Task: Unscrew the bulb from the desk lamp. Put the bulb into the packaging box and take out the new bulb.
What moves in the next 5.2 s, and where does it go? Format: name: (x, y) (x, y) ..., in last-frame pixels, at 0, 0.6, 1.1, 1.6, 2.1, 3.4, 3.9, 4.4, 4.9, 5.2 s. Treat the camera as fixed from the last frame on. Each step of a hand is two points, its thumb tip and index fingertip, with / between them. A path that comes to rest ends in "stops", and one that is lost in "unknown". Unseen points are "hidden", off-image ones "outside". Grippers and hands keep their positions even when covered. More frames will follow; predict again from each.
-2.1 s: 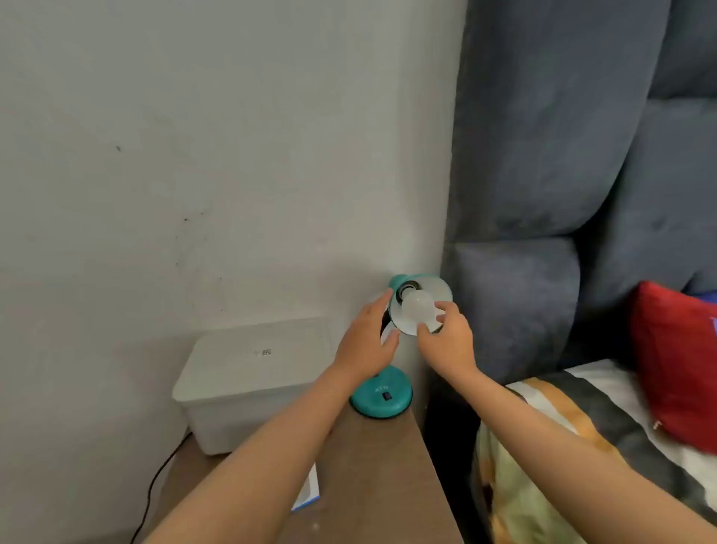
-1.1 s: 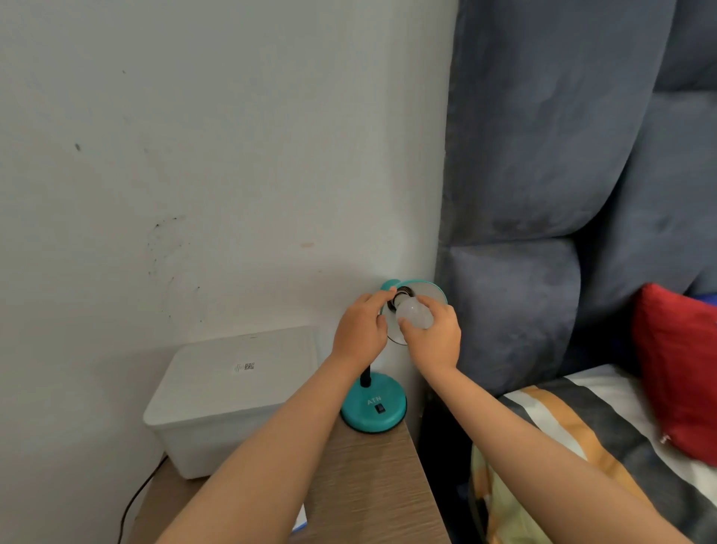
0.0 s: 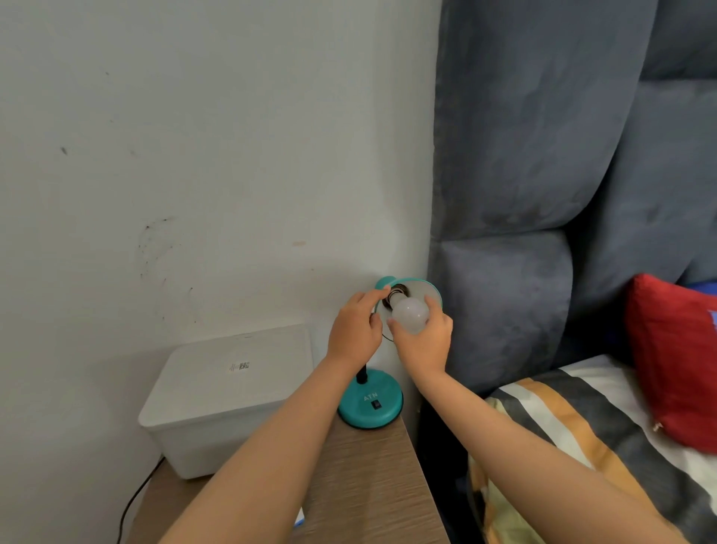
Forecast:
white light bulb: (409, 311) (409, 309) (409, 308) (409, 309) (409, 310) (421, 324) (365, 439) (306, 495) (294, 499) (295, 508)
blue and white bulb packaging box: (299, 517) (299, 517) (299, 517) (299, 517) (299, 517) (299, 517) (299, 517) (269, 487) stops
left hand: (374, 314)/(388, 288) (373, 314)/(387, 289) (374, 314)/(389, 290) (374, 315)/(388, 290) (375, 314)/(388, 289) (374, 318)/(384, 286) (302, 447)/(284, 417) (284, 489)/(257, 467) (280, 488)/(242, 476) (277, 489)/(239, 476)
right hand: (392, 320)/(426, 295) (398, 307)/(427, 306) (402, 305)/(430, 304) (394, 313)/(425, 308) (398, 322)/(424, 301) (401, 330)/(429, 309) (354, 438)/(384, 420) (304, 485)/(326, 470) (297, 478)/(300, 460) (285, 478)/(286, 465)

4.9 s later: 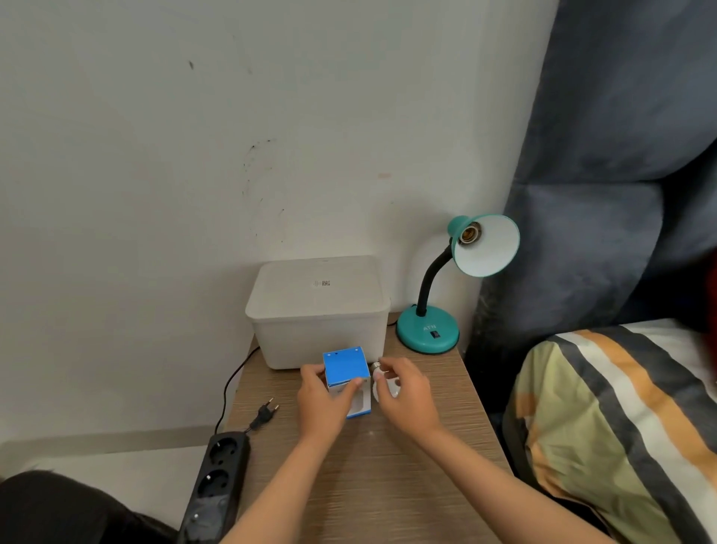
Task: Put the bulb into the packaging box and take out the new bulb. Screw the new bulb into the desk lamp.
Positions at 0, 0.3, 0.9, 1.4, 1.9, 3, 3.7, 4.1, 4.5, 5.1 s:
white LED light bulb: hidden hidden (342, 383) (340, 383) (374, 342) (407, 428) (431, 355) (498, 300) (500, 254) (491, 245)
blue and white bulb packaging box: (348, 379) (348, 381) (345, 395) (344, 399) (345, 398) (346, 396) (362, 399) stops
left hand: (362, 380)/(330, 367) (359, 380)/(328, 367) (354, 399)/(324, 351) (347, 405)/(323, 353) (346, 402)/(321, 354) (347, 398)/(339, 365) (356, 369)/(350, 339) (431, 319)/(423, 289) (469, 252)/(466, 221) (456, 244)/(476, 218)
right hand: (378, 374)/(378, 362) (366, 374)/(364, 365) (357, 376)/(358, 350) (333, 389)/(343, 362) (380, 322)/(379, 322) (356, 387)/(359, 375) (425, 347)/(430, 333) (493, 304)/(509, 284) (492, 260)/(516, 242) (479, 248)/(498, 230)

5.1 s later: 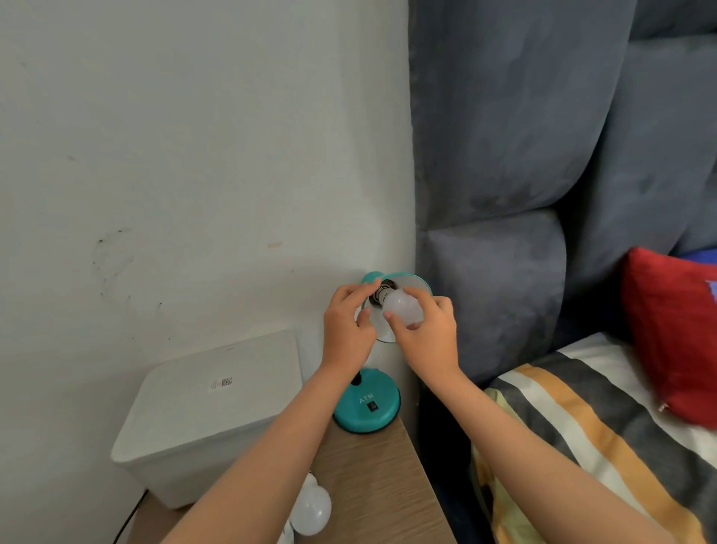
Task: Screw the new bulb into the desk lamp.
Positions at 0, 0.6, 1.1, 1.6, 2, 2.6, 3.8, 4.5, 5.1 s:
right hand: (387, 312)/(404, 287) (393, 309)/(415, 293) (394, 303)/(420, 297) (389, 309)/(413, 298) (390, 308)/(412, 293) stops

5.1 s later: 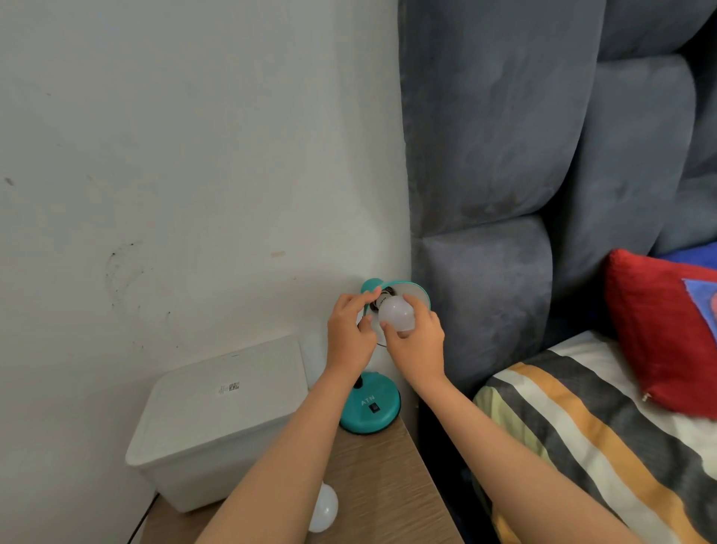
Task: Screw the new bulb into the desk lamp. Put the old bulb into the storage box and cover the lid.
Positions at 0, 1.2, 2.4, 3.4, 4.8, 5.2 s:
white storage box lid: (223, 394) (223, 394) (223, 394) (223, 394) (230, 389) (228, 367)
left hand: (364, 316)/(377, 290) (365, 318)/(378, 291) (369, 319)/(384, 294) (370, 325)/(376, 288) (201, 444)/(149, 412) (188, 431)/(137, 396)
right hand: (386, 321)/(405, 295) (388, 323)/(408, 295) (387, 326)/(405, 296) (387, 333)/(410, 298) (236, 436)/(282, 368) (230, 416)/(278, 345)

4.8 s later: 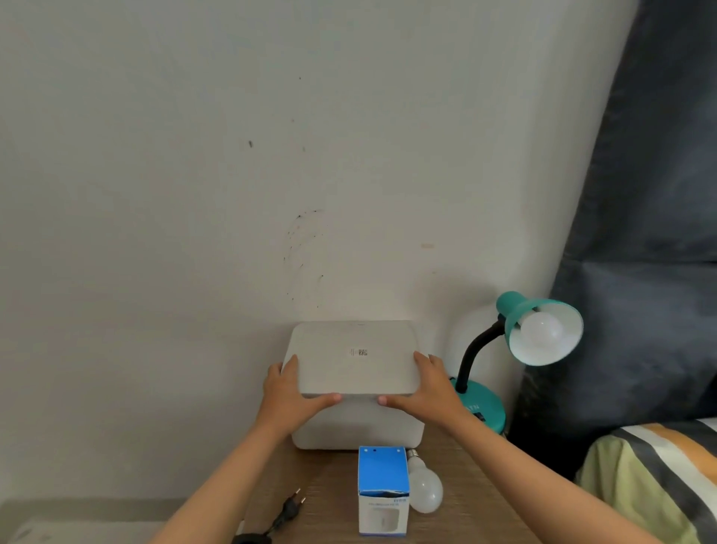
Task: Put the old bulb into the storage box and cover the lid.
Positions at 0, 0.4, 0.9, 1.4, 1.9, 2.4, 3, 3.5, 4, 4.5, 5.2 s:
white light bulb: (423, 486) (423, 486) (423, 486) (423, 486) (423, 486) (422, 483) (445, 439) (376, 349) (374, 347) (377, 356) (377, 356)
white storage box lid: (354, 357) (359, 337) (397, 429) outside outside outside outside outside outside outside outside
left hand: (342, 395)/(298, 355) (346, 380)/(301, 338) outside/(311, 455) outside outside (348, 447)/(304, 403) (339, 387)/(281, 367) (338, 385)/(281, 366) (337, 384)/(280, 367) (361, 467)/(307, 440) outside
right hand: (374, 398)/(411, 351) (383, 378)/(421, 328) (452, 535)/(491, 442) outside outside (421, 512)/(428, 454) (437, 450)/(446, 425) (368, 350)/(387, 348) (372, 351)/(389, 340) (443, 522)/(446, 475) outside

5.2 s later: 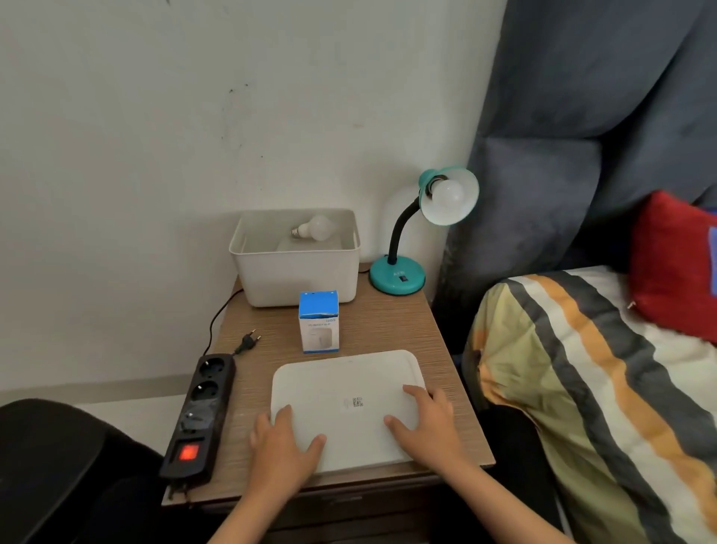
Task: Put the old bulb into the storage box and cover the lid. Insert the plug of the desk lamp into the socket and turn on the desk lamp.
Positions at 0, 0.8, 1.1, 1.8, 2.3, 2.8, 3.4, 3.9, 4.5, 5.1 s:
white storage box lid: (351, 408) (316, 256) (306, 235) (300, 237) (301, 240) (300, 241) (299, 240) (298, 231) stops
left hand: (322, 429)/(286, 403) (265, 259)/(244, 245) (264, 233)/(243, 226) (266, 233)/(245, 223) (280, 229)/(258, 214) (284, 229)/(265, 212) (283, 228)/(264, 218) (247, 289)/(242, 277) (220, 390)/(198, 376) (225, 393)/(192, 372)
right hand: (385, 415)/(404, 384) (356, 262)/(372, 247) (336, 231)/(350, 220) (327, 235)/(341, 224) (316, 224)/(335, 212) (314, 225)/(331, 212) (333, 216)/(337, 218) (278, 258)/(277, 252) (242, 356)/(234, 340) (228, 336)/(230, 333)

